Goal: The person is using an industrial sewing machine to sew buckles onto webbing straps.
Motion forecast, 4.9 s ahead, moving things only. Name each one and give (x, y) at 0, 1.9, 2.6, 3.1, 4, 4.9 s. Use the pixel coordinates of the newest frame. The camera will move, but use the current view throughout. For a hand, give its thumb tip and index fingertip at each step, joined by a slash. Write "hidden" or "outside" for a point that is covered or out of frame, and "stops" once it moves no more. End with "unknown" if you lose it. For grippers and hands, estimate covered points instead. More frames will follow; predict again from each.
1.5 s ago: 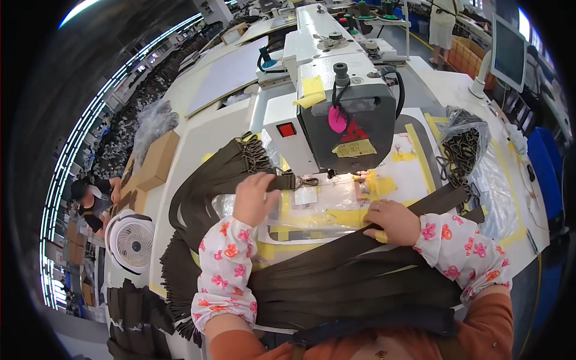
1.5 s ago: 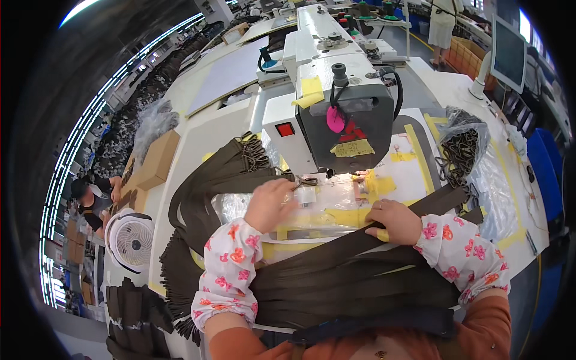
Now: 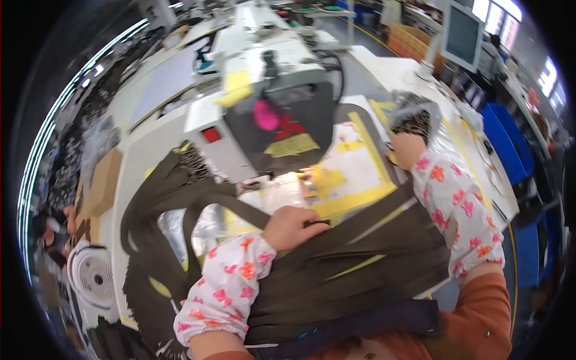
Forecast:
olive webbing strap: (212, 198) (210, 209) (212, 217) (210, 217) (213, 217) (221, 215)
metal snap hook buckle: hidden (333, 212) (328, 213) (324, 214) (335, 209) (328, 178)
left hand: (325, 227)/(319, 223) (324, 208)/(321, 199) (312, 209)/(319, 188) (316, 200)/(312, 206) (315, 191)/(314, 187) (311, 196)/(315, 182)
right hand: (391, 154)/(398, 147) (324, 192)/(325, 207) (322, 197)/(321, 209) (322, 195)/(328, 203) (326, 182)/(325, 195) (320, 185)/(326, 168)

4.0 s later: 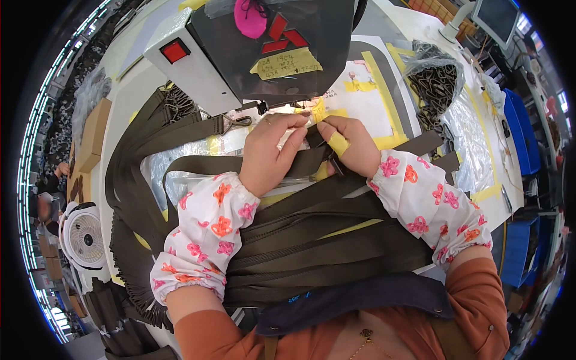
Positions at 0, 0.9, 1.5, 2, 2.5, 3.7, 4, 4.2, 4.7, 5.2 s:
olive webbing strap: (189, 164) (203, 158) (190, 161) (182, 157) (172, 155) (172, 156) (173, 154) (174, 153) (190, 138) (186, 139)
metal snap hook buckle: (329, 157) (324, 120) (333, 121) hidden hidden (314, 116) (312, 110) (311, 112) (313, 107) (311, 106)
left hand: (306, 134)/(305, 128) (303, 140)/(309, 124) (309, 141)/(312, 129) (315, 140)/(313, 132) (303, 140)/(310, 126) (302, 132)/(305, 126) (297, 132)/(305, 125) (296, 130)/(305, 125) (296, 122)/(304, 115) (292, 121)/(303, 110)
right hand: (321, 125)/(319, 140) (314, 127)/(323, 109) (327, 133)/(319, 109) (332, 130)/(323, 116) (334, 131)/(321, 120) (331, 133)/(324, 123) (336, 133)/(324, 123) (338, 132)/(324, 121) (340, 120)/(322, 107) (338, 120)/(320, 104)

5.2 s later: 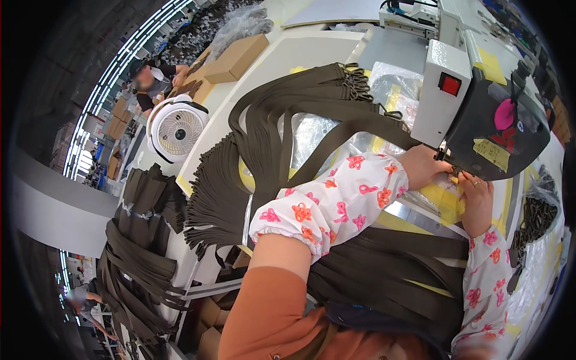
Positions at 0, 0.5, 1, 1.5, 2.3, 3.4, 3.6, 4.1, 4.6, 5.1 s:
olive webbing strap: (351, 126) (328, 130) (328, 130) (349, 124) (351, 125) (331, 107) (325, 107) stops
olive webbing strap: hidden hidden hidden hidden hidden (389, 232) (406, 238) (399, 239) (402, 251) (384, 178)
metal snap hook buckle: (456, 172) (456, 180) (454, 177) (457, 172) (461, 188) (407, 139) stops
left hand: (436, 173)/(448, 171) (434, 192)/(438, 188) (434, 187)/(440, 185) (434, 171)/(447, 172) (358, 133)/(346, 129) (344, 119)/(342, 111) (387, 223)/(386, 217) (375, 227)/(380, 218) (383, 248)/(390, 243) (359, 167)/(364, 166)
right hand: (466, 197)/(463, 175) (461, 206)/(458, 189) (462, 206)/(459, 189) (465, 197)/(460, 180) (461, 213)/(460, 201) (457, 239)/(464, 229) (454, 251)/(465, 239) (451, 250)/(459, 244) (448, 265)/(466, 254) (449, 239)/(457, 236)

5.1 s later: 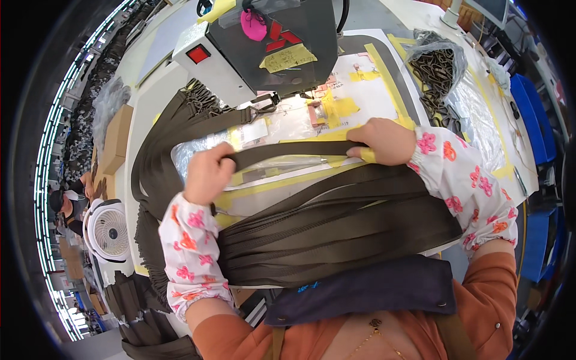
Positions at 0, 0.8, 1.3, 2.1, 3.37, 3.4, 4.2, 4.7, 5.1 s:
olive webbing strap: (248, 157) (208, 150) (207, 151) (194, 162) (195, 160) (197, 158) (202, 158) (203, 162) (204, 157)
metal snap hook buckle: hidden hidden hidden hidden hidden hidden (343, 157) (332, 155) (329, 144)
left hand: (225, 164)/(230, 159) (181, 117)/(179, 109) (312, 173)/(313, 140) (332, 138)/(321, 139) (329, 138)/(322, 115) (331, 139)/(325, 115) (317, 140)/(319, 122) (322, 135)/(319, 136) (314, 126)/(312, 136)
right hand: (348, 156)/(357, 147) (300, 172)/(307, 163) (307, 168)/(305, 160) (413, 79)/(417, 71) (327, 121)/(328, 130) (332, 118)/(331, 127) (326, 126)/(326, 142) (328, 127)/(326, 141) (325, 121)/(326, 132)

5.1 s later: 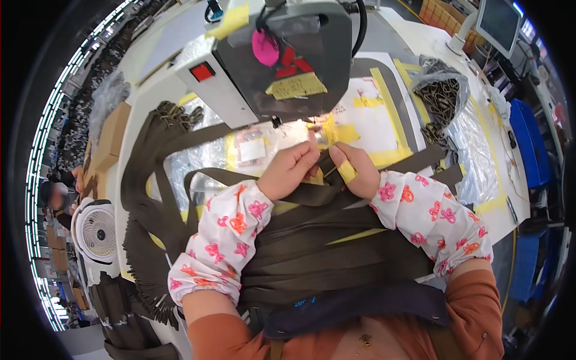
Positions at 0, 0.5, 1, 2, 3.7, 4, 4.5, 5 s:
metal snap hook buckle: (331, 171) (335, 178) (331, 181) (352, 167) (344, 134) (332, 137) (326, 135) (323, 134)
left hand: (318, 153)/(315, 162) (324, 160)/(322, 162) (323, 163)/(318, 170) (353, 197)/(361, 188) (315, 158)/(320, 141) (317, 156)/(321, 143) (315, 161)/(324, 147) (307, 150)/(320, 141)
right hand: (330, 148)/(329, 159) (332, 159)/(335, 164) (331, 161)/(334, 165) (340, 133)/(332, 143) (332, 147)/(329, 125) (331, 143)/(330, 128) (336, 149)/(331, 143) (337, 149)/(329, 142)

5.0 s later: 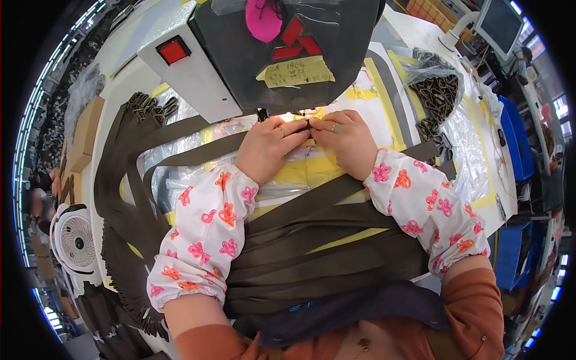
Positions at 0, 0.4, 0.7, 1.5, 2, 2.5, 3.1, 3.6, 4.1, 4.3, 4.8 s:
olive webbing strap: (171, 161) (171, 161) (172, 157) (179, 150) (185, 141) (178, 150) (179, 151) (181, 146) (192, 145) (192, 151) (179, 153)
metal snap hook buckle: (310, 125) (310, 125) (306, 122) (304, 119) (314, 111) (315, 117) (316, 123) (311, 113) (315, 108) (322, 111) hidden
left hand: (292, 143)/(306, 133) (293, 146)/(302, 136) (290, 142)/(297, 131) (289, 127)/(297, 121) (301, 122)/(304, 117) (303, 140)/(304, 136) (300, 139)/(301, 135) (294, 126)/(301, 121) (219, 127)/(211, 131) (196, 145)/(189, 147) (174, 149)/(176, 140)
right hand: (325, 142)/(316, 134) (325, 141)/(317, 135) (324, 143)/(316, 135) (331, 132)/(318, 127) (342, 128)/(323, 113) (342, 139)/(324, 127) (339, 139)/(323, 130) (339, 127)/(323, 118) (331, 122)/(318, 113) (336, 130)/(325, 121) (325, 134)/(319, 130)

